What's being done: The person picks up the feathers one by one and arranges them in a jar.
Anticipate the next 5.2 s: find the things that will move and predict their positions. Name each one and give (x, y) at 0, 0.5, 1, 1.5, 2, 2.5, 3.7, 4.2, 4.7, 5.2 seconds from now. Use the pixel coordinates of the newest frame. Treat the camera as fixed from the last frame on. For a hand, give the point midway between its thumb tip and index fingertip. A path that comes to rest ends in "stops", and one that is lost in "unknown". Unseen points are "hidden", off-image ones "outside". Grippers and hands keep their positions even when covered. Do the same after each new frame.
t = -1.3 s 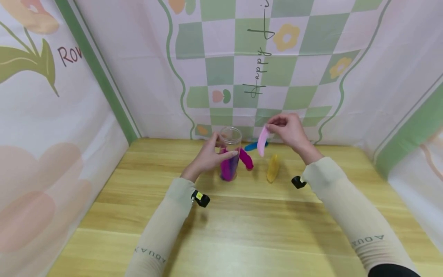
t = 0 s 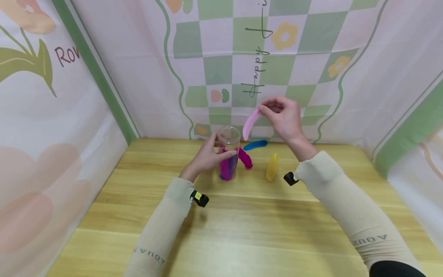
light pink feather: (250, 123) (242, 119) (239, 128) (236, 135) (232, 141) (226, 168) stops
right hand: (269, 105) (262, 102) (255, 111) (251, 118) (244, 124) (243, 126) (253, 137) (255, 143) (253, 149) (253, 153)

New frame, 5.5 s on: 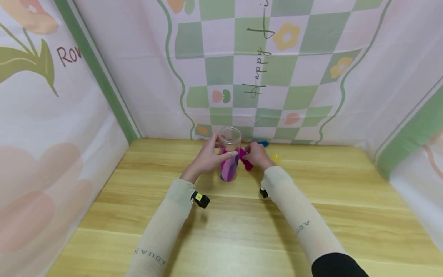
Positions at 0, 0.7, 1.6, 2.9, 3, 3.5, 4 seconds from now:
magenta feather: (246, 160) (246, 161) (245, 158) (257, 147) (258, 146) (257, 138) (257, 133)
right hand: (253, 155) (253, 157) (254, 153) (268, 146) (268, 144) (268, 136) (267, 131)

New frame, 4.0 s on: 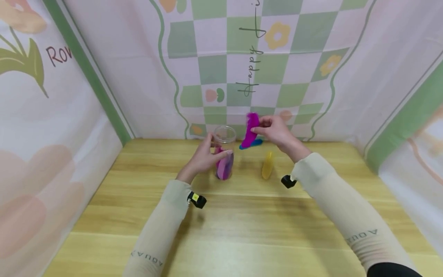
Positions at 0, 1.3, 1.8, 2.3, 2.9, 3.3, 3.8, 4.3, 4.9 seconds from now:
magenta feather: (251, 130) (241, 117) (237, 114) (232, 120) (230, 127) (229, 130) (226, 143) (224, 164) (224, 164)
right hand: (261, 129) (250, 115) (247, 112) (242, 118) (239, 124) (239, 126) (239, 126) (242, 125) (249, 125)

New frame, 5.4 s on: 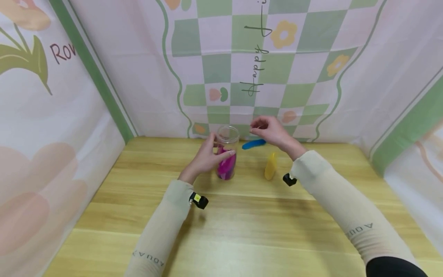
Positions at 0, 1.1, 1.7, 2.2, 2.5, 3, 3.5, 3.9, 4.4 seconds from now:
yellow feather: (270, 167) (270, 167) (270, 167) (270, 168) (271, 169) (274, 167) (276, 163) stops
right hand: (259, 128) (282, 143) (285, 153) (282, 154) (283, 154) (286, 153) (291, 150) (288, 148) (287, 147)

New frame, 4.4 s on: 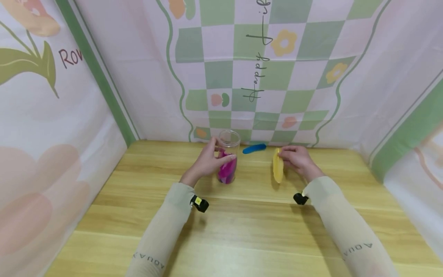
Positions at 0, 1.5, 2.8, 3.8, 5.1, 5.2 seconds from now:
yellow feather: (278, 166) (268, 155) (259, 143) (252, 129) (237, 134) (235, 135)
right hand: (288, 152) (283, 138) (274, 124) (270, 110) (253, 119) (253, 120)

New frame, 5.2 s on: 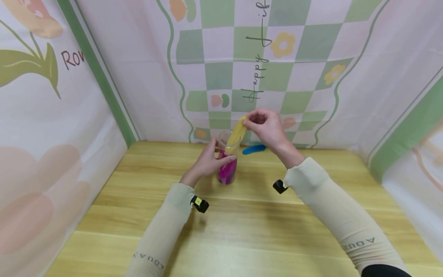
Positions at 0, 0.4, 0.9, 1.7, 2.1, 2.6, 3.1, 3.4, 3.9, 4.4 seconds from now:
yellow feather: (235, 135) (232, 137) (229, 143) (229, 155) (228, 165) stops
right hand: (252, 121) (247, 118) (241, 123) (240, 135) (244, 134) (254, 134) (264, 137) (270, 139) (272, 146) (269, 151)

